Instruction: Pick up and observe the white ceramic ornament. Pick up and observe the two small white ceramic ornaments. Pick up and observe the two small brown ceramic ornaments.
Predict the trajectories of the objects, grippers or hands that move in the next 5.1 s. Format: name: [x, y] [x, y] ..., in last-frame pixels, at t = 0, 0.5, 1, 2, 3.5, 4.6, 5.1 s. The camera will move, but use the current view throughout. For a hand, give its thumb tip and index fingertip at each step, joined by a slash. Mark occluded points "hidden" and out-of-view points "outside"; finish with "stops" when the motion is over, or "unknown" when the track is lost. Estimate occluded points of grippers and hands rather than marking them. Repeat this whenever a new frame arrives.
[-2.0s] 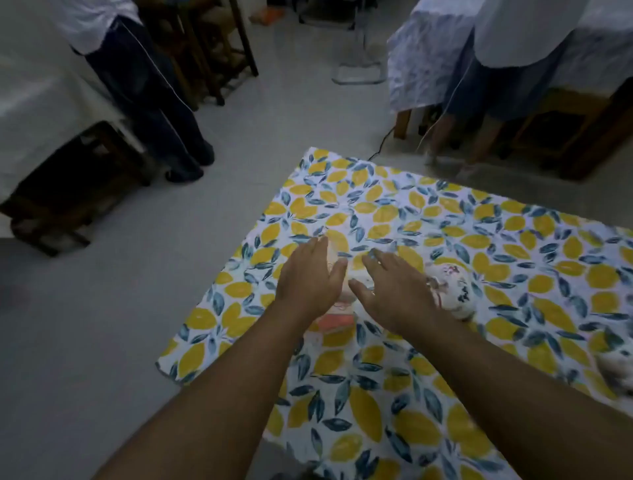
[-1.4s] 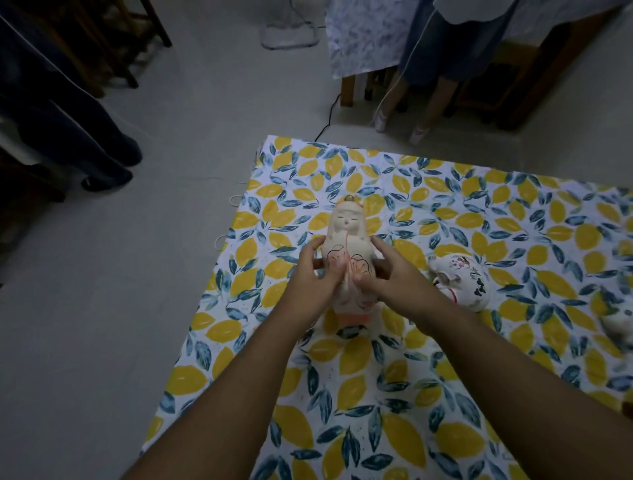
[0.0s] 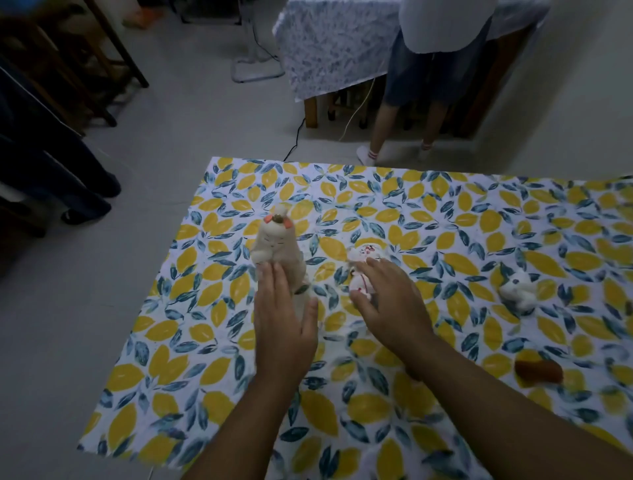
round white painted ceramic cat: [365, 265] [365, 265] [396, 262] [362, 268] stops
tiny white ceramic figurine: [518, 292] [512, 287] [505, 281] [414, 284] [421, 288] stops
small brown ceramic figurine: [426, 357] [426, 357] [426, 357] [426, 357] [440, 357] [478, 293] [472, 298]
small brown ceramic figurine: [538, 371] [538, 371] [538, 371] [538, 371] [536, 372] [509, 300] [514, 303]
left hand: [313, 294]/[276, 264] [387, 267]/[370, 246] [417, 277]/[396, 237] [374, 283]/[347, 254] [444, 368]/[441, 344] [482, 304]/[479, 279] [484, 309]/[478, 297]
right hand: [353, 290]/[358, 262] [501, 289]/[503, 270] [490, 285]/[499, 260] [406, 293]/[412, 265] [534, 373]/[545, 353] [496, 308]/[493, 284] [504, 311]/[501, 283]

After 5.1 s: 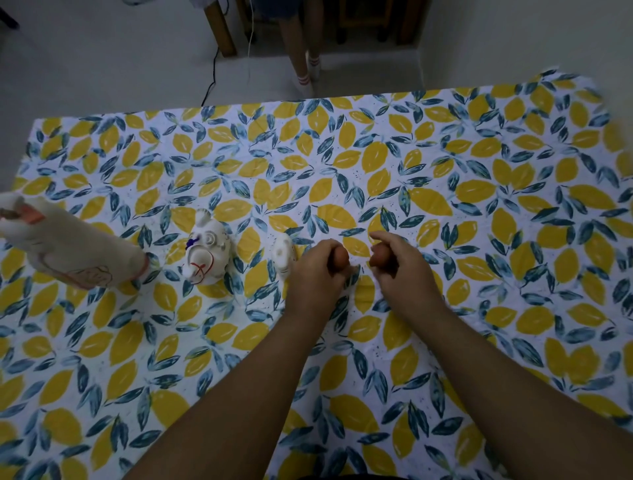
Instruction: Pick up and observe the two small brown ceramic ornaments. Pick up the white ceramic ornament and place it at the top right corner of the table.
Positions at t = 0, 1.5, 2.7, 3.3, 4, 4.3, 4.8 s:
tall white ceramic figurine: [71, 249] [71, 249] [400, 162] outside outside [631, 118] [631, 118]
left hand: [351, 269]/[343, 256] [64, 309]/[32, 273] [370, 166]/[376, 104] outside outside [618, 97]/[600, 86] [331, 194]/[318, 164]
right hand: [375, 267]/[370, 236] [100, 312]/[116, 256] [384, 204]/[469, 124] outside [632, 120]/outside [622, 138]/outside [344, 211]/[367, 172]

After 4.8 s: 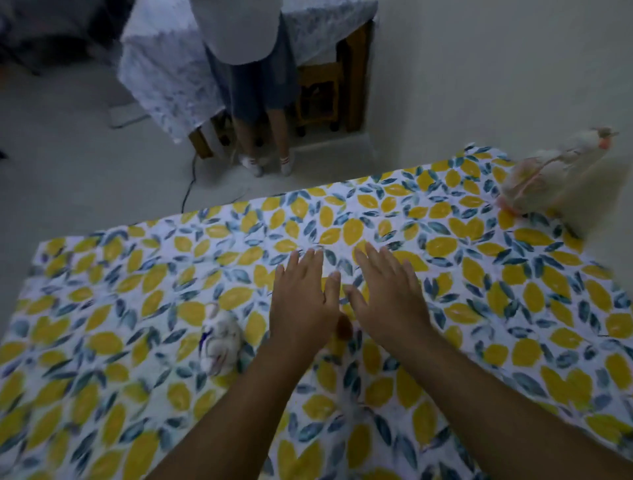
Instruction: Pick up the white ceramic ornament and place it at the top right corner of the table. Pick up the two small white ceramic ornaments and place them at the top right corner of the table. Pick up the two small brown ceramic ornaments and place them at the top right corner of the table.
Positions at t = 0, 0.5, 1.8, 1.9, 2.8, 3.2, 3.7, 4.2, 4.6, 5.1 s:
round white painted ceramic cat: [220, 339] [218, 335] [520, 255] [545, 252] [568, 240] [558, 241] stops
tiny white ceramic figurine: hidden hidden [548, 297] [565, 294] [578, 285] stops
small brown ceramic figurine: [343, 327] [343, 327] hidden hidden hidden hidden [344, 327] [369, 318] [508, 312] [606, 328]
small brown ceramic figurine: [380, 322] [380, 322] hidden hidden hidden hidden [379, 323] [407, 322] [557, 339] outside
left hand: [327, 273]/[311, 250] [231, 350]/[194, 314] [522, 270]/[524, 237] [541, 267]/[545, 235] [564, 255]/[565, 229] [500, 257]/[482, 224] [353, 332]/[344, 293] [378, 326]/[382, 305] [524, 320]/[534, 302] [613, 336]/[632, 319]
right hand: [339, 285]/[351, 249] [272, 356]/[267, 310] [537, 296]/[562, 279] [549, 292]/[574, 276] [560, 283]/[587, 269] [524, 281]/[542, 261] [369, 332]/[370, 290] [408, 328]/[407, 305] [557, 341]/[566, 323] outside

